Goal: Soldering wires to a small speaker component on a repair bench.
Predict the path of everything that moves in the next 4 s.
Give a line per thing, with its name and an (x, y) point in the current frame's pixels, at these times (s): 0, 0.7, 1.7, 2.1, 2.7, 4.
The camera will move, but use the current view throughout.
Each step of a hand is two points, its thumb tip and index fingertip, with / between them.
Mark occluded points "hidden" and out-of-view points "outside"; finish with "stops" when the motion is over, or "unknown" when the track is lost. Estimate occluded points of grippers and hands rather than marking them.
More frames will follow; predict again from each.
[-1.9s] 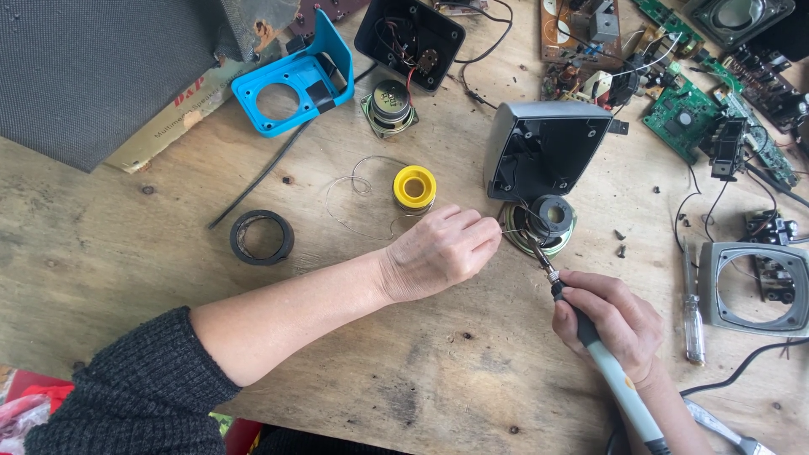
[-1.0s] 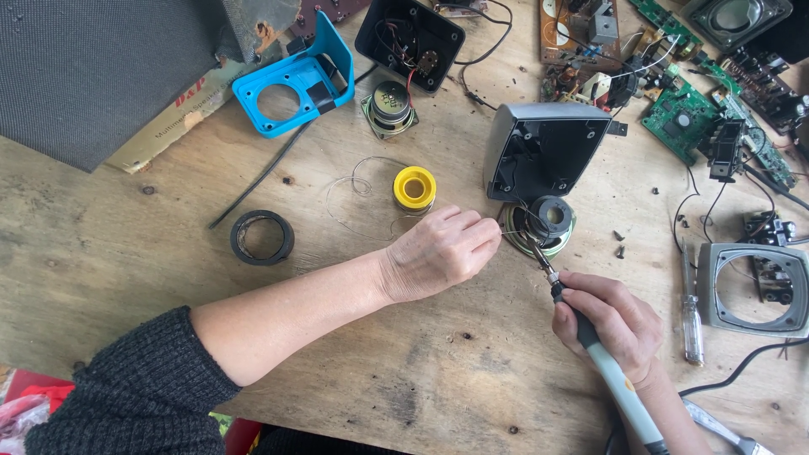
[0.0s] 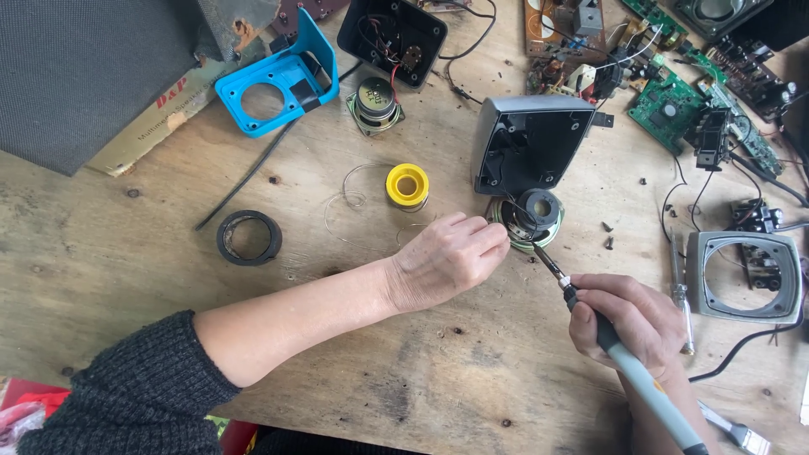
light blue soldering iron: (617, 351) (600, 356) (595, 359) (646, 358) (700, 298) (710, 276)
thin solder wire: (339, 195) (342, 197) (342, 197) (343, 197) (346, 211) (366, 232)
left hand: (493, 227)/(491, 248) (494, 229)/(495, 245) (495, 229)/(493, 247) (493, 229)/(497, 245) (487, 233)/(509, 239) (491, 242)/(515, 240)
right hand: (583, 301)/(585, 296) (567, 303)/(564, 298) (563, 305)/(568, 306) (611, 306)/(609, 305) (654, 246)/(634, 266) (644, 233)/(633, 260)

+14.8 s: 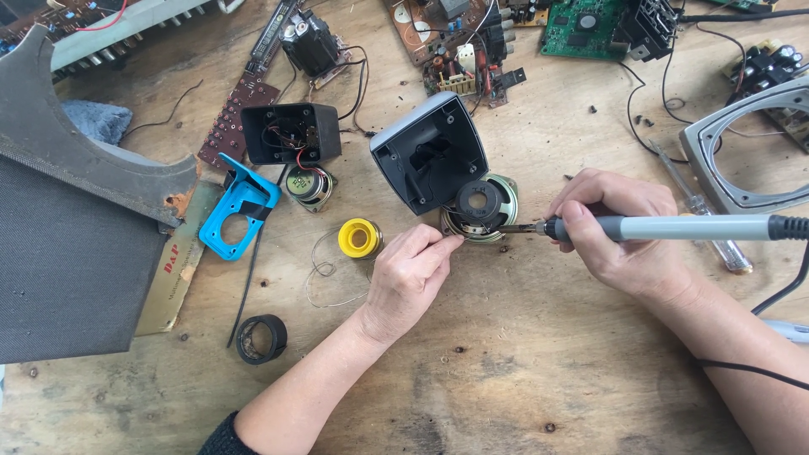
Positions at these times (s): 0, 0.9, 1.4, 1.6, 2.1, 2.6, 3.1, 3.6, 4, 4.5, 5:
light blue soldering iron: (642, 227) (638, 221) (638, 196) (639, 208) (644, 213) stops
right hand: (564, 200)/(568, 226) (547, 207)/(563, 218) (593, 192)/(582, 200) (580, 191)/(580, 214) (580, 182)/(606, 222) (584, 180)/(600, 221) (585, 177)/(599, 220) (587, 177)/(602, 218) stops

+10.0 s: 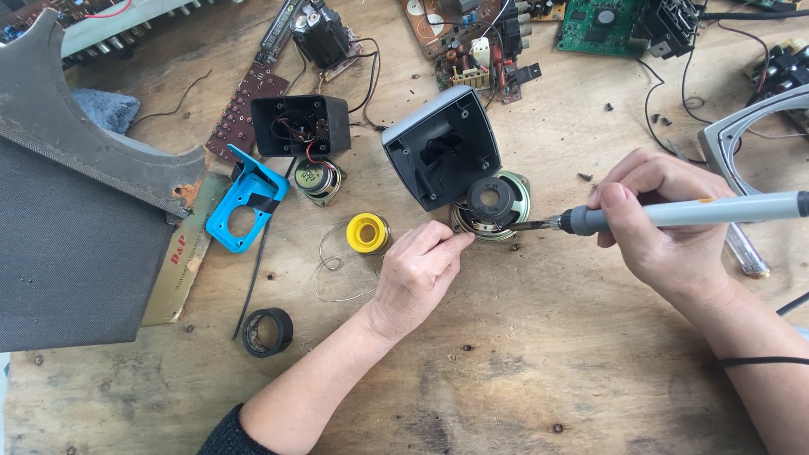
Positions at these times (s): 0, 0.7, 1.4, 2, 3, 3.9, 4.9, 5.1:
light blue soldering iron: (662, 214) (653, 214) (641, 216) (642, 215) (647, 213) (643, 214) (645, 224) (649, 222)

